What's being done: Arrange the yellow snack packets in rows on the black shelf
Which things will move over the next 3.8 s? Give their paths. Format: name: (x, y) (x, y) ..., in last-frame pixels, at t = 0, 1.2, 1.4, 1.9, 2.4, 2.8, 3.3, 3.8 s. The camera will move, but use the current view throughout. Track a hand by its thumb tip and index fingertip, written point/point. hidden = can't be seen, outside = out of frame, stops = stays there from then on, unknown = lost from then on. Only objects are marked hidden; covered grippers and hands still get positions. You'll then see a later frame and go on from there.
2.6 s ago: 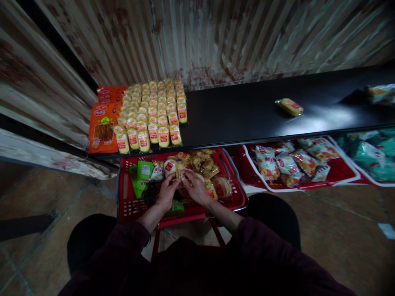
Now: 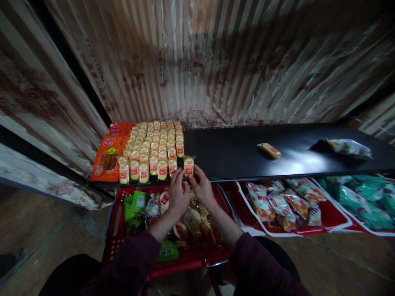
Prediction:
yellow snack packet with red label: (189, 166) (183, 154) stops
left hand: (185, 183)/(187, 170) (190, 165)/(186, 157) (191, 165)/(185, 156) (191, 164)/(187, 154) (191, 163)/(186, 155) (191, 163)/(187, 155) (191, 164)/(187, 154) (194, 169)/(192, 160)
right hand: (190, 175)/(191, 164) (187, 161)/(185, 154) (187, 162)/(185, 154) (188, 162)/(185, 154) (187, 161)/(184, 153) (187, 162)/(184, 154) (188, 163)/(184, 154) (191, 166)/(186, 158)

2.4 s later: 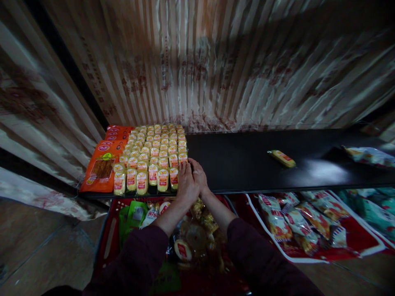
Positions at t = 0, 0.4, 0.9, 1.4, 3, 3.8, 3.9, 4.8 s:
yellow snack packet with red label: hidden hidden hidden hidden hidden (186, 256) (187, 250) (181, 232)
left hand: (195, 173)/(189, 163) (195, 173)/(189, 163) (195, 174)/(190, 162) (198, 180)/(196, 169) (161, 243)/(164, 242) (183, 262)/(186, 252) (183, 253)/(185, 244) (174, 229)/(173, 223)
right hand: (190, 170)/(186, 160) (190, 171)/(186, 161) (191, 171)/(186, 161) (194, 175)/(188, 166) (196, 239)/(191, 234) (192, 259)/(190, 254) (188, 252)/(188, 250) (185, 228)/(181, 231)

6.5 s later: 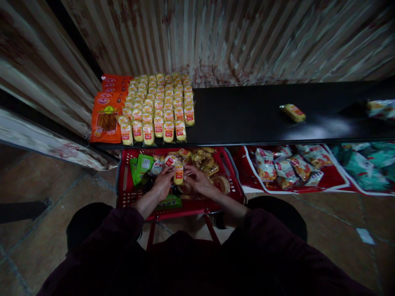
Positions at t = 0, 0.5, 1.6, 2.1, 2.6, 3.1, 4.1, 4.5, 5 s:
left hand: (178, 169)/(175, 167) (179, 175)/(177, 165) (182, 177)/(178, 164) (182, 178)/(179, 165) (181, 177)/(176, 168) (179, 175)/(174, 167) (172, 171)/(177, 170) (182, 175)/(177, 168) (183, 183)/(182, 170)
right hand: (184, 177)/(182, 169) (184, 176)/(184, 168) (184, 177)/(184, 164) (186, 176)/(186, 165) (185, 177)/(184, 165) (188, 177)/(183, 165) (188, 177)/(183, 168) (189, 180)/(182, 170) (188, 182)/(183, 178)

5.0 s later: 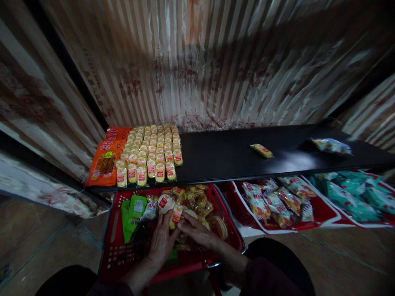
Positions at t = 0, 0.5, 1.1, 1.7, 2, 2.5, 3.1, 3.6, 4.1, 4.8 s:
yellow snack packet with red label: (176, 216) (177, 214) (179, 211) (182, 213) (184, 207) (188, 196) (191, 183) (189, 178) (185, 164) (179, 164)
left hand: (175, 227)/(174, 211) (176, 229)/(175, 213) (178, 227)/(175, 219) (179, 225)/(179, 220) (179, 217)/(180, 213) (182, 209)/(184, 200) (184, 197)/(188, 188) (184, 196)/(186, 182) (185, 186)/(187, 171) (187, 185)/(186, 169)
right hand: (179, 226)/(174, 222) (180, 218)/(177, 208) (181, 219)/(179, 205) (185, 218)/(181, 206) (186, 213)/(184, 199) (190, 203)/(191, 189) (192, 191)/(194, 179) (191, 186)/(192, 176) (187, 171)/(187, 163) (184, 169)/(184, 162)

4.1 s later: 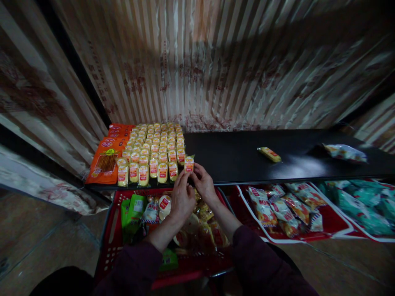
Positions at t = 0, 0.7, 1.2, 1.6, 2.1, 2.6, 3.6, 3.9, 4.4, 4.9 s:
left hand: (189, 188)/(191, 172) (190, 187)/(190, 170) (189, 188)/(190, 170) (190, 189)/(190, 171) (189, 188)/(189, 172) (186, 196)/(187, 180) (179, 198)/(182, 184) (178, 194)/(180, 179) (179, 191)/(180, 179) (180, 202)/(184, 187)
right hand: (190, 172)/(191, 164) (188, 170)/(187, 163) (187, 170)/(186, 165) (187, 170)/(187, 163) (187, 172)/(189, 160) (187, 171)/(189, 161) (183, 185)/(177, 178) (182, 184)/(175, 176) (187, 183)/(182, 171) (187, 197)/(181, 185)

